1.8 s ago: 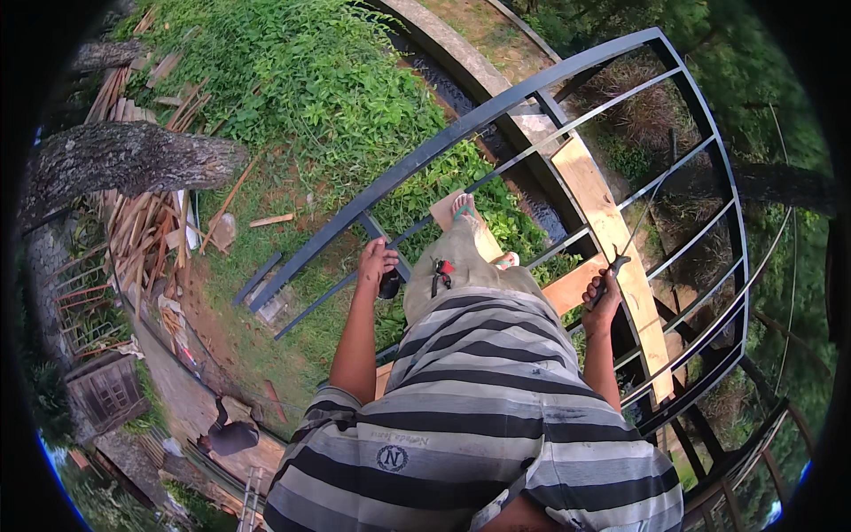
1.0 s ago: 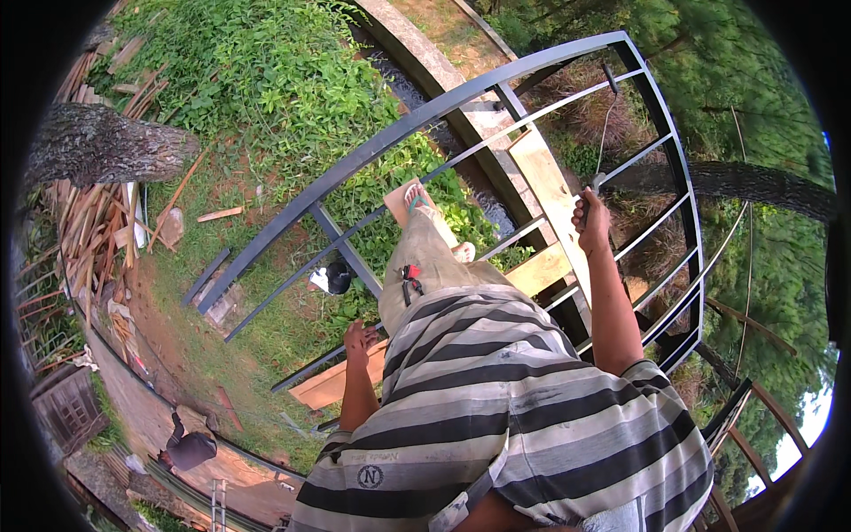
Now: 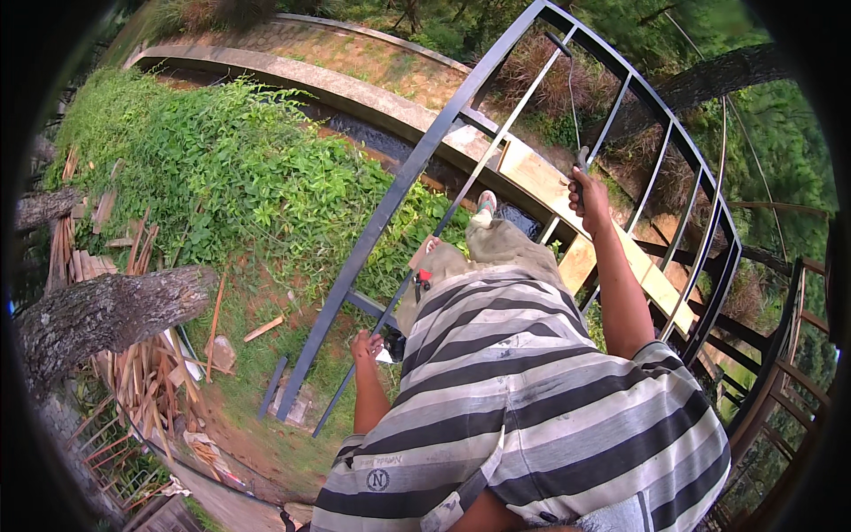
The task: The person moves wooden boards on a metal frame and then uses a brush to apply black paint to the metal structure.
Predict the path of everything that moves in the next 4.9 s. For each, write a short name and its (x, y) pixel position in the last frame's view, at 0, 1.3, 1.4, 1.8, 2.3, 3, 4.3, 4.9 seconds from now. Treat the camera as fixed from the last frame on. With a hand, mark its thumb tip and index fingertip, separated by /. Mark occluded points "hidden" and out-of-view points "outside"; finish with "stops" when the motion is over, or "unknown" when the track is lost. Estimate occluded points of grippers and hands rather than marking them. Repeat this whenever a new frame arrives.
long-handled mini paint roller: (577, 130) (577, 89) (578, 82) (583, 52) (586, 33) (595, 50) (525, 42) (494, 55)
left hand: (360, 328)/(364, 329) (426, 89)/(421, 95) (433, 77)/(429, 82) (443, 71)/(440, 77) (407, 36)/(405, 45) (439, 17)/(433, 25) (469, 74)/(458, 69) (471, 86)/(462, 85)
right hand: (575, 169)/(571, 178) (573, 115)/(570, 123) (575, 108)/(573, 116) (579, 74)/(579, 81) (582, 51)/(582, 57) (591, 65)/(589, 72) (516, 53)/(512, 63) (489, 64)/(500, 66)

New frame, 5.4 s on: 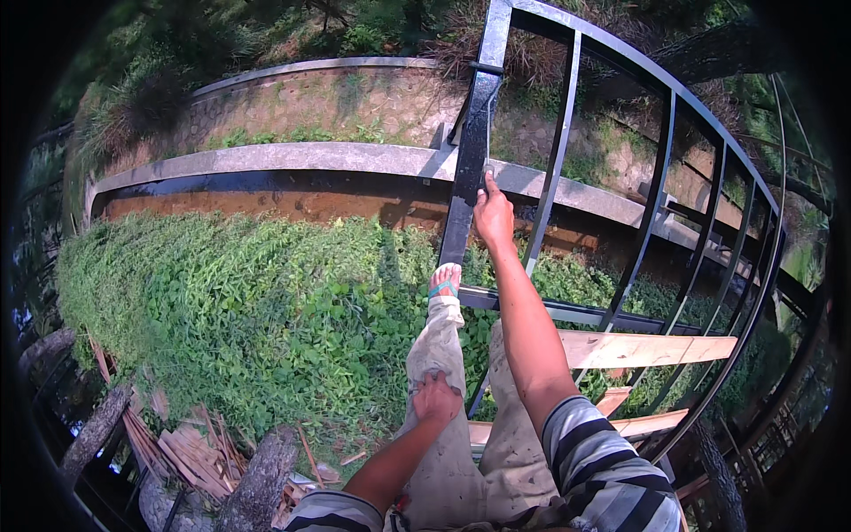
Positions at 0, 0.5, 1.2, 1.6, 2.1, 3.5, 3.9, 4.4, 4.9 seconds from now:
long-handled mini paint roller: (488, 146) (510, 47) (501, 118) (499, 162) (494, 144) (417, 131) (417, 126) (448, 107) (463, 96)
left hand: (454, 392)/(444, 375) (455, 380)/(446, 364) (466, 382)/(455, 370) (472, 385)/(460, 373) (437, 264)/(435, 257) (426, 154)/(422, 161) (427, 160)/(420, 161) (455, 138)/(446, 134) (467, 124)/(464, 122)
right hand: (485, 192)/(491, 175) (511, 73)/(516, 60) (506, 160)/(511, 144) (505, 209)/(508, 196) (495, 181)/(492, 174) (518, 253)/(529, 252) (526, 261)/(524, 261) (538, 264)/(536, 264) (539, 267)/(538, 268)

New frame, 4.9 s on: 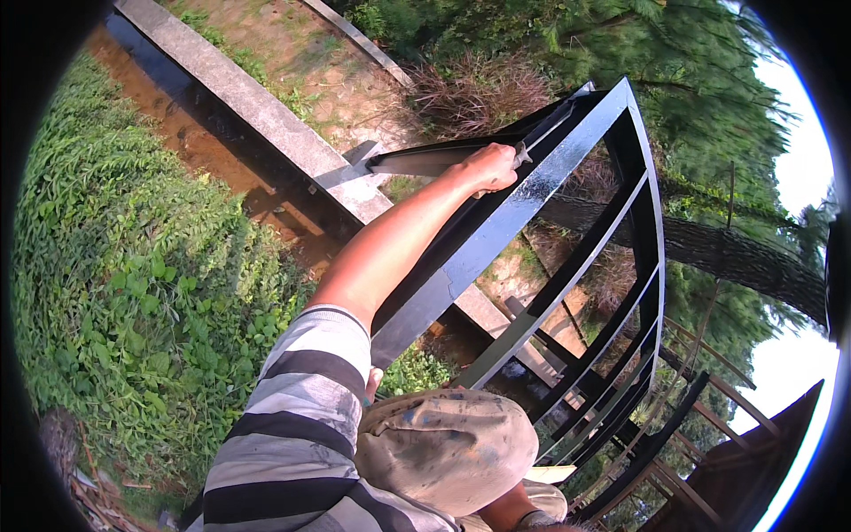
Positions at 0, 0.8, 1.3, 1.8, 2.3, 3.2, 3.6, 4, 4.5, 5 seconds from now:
long-handled mini paint roller: (539, 138) (539, 110) (563, 105) (553, 114) (573, 103) (600, 91) (520, 178) (599, 280) (485, 495) (393, 497)
left hand: (509, 173)/(504, 167) (504, 139)/(505, 114) (531, 128)/(535, 104) (534, 136)/(531, 131) (533, 129)/(534, 115) (567, 121)/(563, 99) (464, 245)/(463, 208) (544, 392)/(530, 338) outside outside
right hand: (464, 393)/(458, 392) (452, 388)/(446, 389) (446, 389)/(440, 389) (444, 389)/(438, 390) (440, 391)/(440, 390) (441, 384)/(439, 383) (571, 338)/(559, 330) (673, 345)/(673, 305) outside outside

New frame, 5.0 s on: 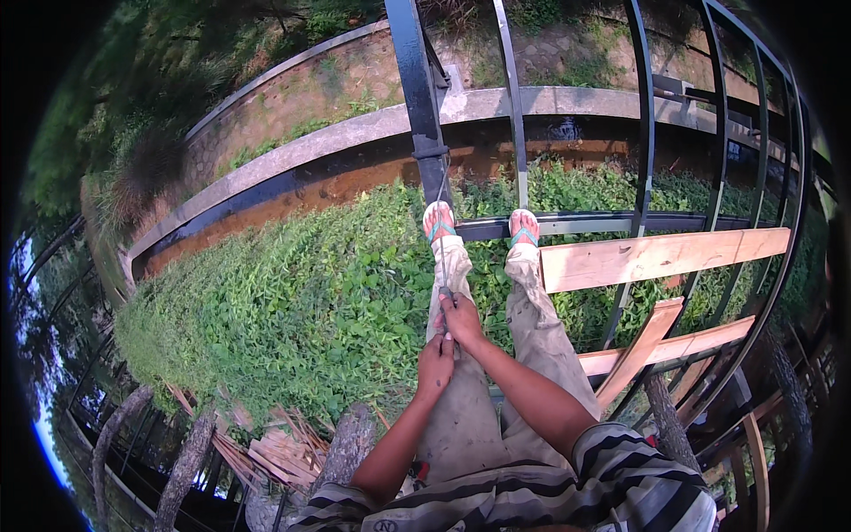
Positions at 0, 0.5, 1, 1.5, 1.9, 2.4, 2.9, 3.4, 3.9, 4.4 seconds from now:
long-handled mini paint roller: (443, 259) (450, 285) (428, 186) (435, 305) (435, 333) (431, 290) (430, 182) (475, 236) (448, 152) (452, 191)
left hand: (449, 335)/(445, 339) (483, 385)/(468, 378) (473, 374)/(458, 360) (465, 388)/(450, 372) (462, 383)/(447, 372) (463, 384)/(450, 374) (466, 380)/(450, 368) (468, 380)/(449, 366) (474, 378)/(456, 364) (465, 372)/(449, 358)
right hand: (444, 294)/(443, 301) (448, 317)/(449, 334) (426, 215)/(421, 236) (432, 330)/(430, 349) (431, 352)/(429, 371) (430, 316)/(428, 334) (430, 212)/(430, 235) (473, 273)/(467, 289) (446, 178)/(442, 196) (455, 220)/(454, 232)

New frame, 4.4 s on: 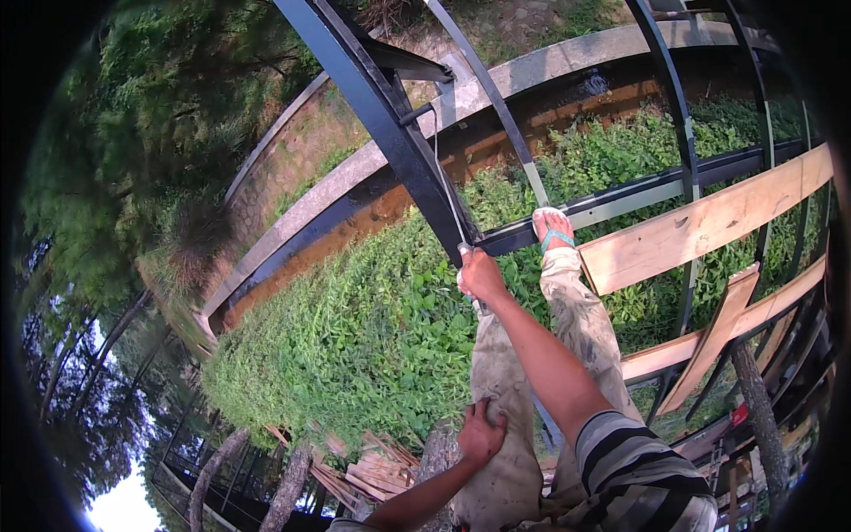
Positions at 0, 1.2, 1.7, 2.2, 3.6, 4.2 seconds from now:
long-handled mini paint roller: (452, 210) (431, 111) (388, 60) (486, 201) (487, 288) (524, 306)
left hand: (503, 415)/(488, 399) (460, 403)/(450, 390) (436, 395)/(427, 382) (454, 408)/(445, 393) (502, 420)/(489, 407) (507, 419)/(494, 405)
right hand: (463, 245)/(469, 257) (479, 148)/(474, 138) (425, 90)/(427, 85) (535, 249)/(528, 225) (497, 317)/(498, 341) (539, 346)/(532, 370)

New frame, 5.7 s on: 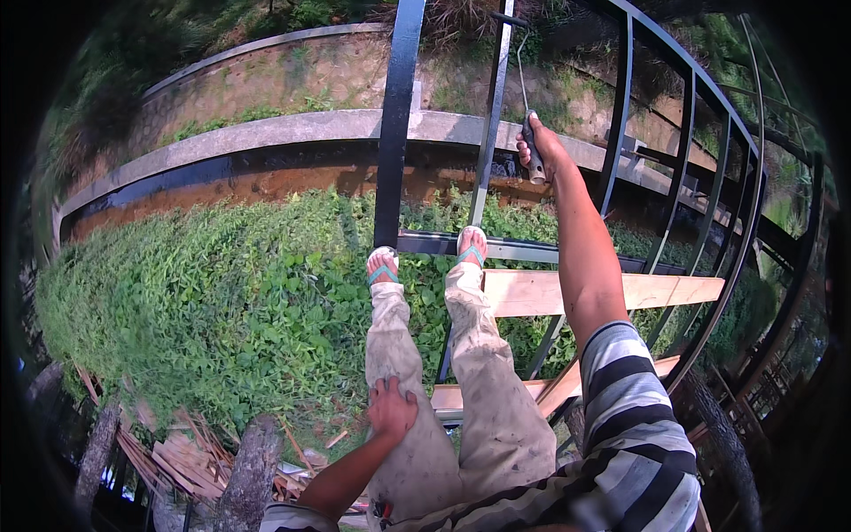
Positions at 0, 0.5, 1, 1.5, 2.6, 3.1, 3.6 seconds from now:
long-handled mini paint roller: (524, 96) (516, 95) (529, 70) (521, 241) (530, 206) (524, 259) (518, 263)
left hand: (410, 396)/(396, 385) (422, 392)/(408, 381) (430, 397)/(414, 385) stops
right hand: (532, 119)/(520, 144) (522, 114)/(508, 139) (537, 87)/(526, 110) (525, 281)/(521, 292) (537, 248)/(548, 256) (536, 296)/(547, 299) (535, 301)/(547, 302)

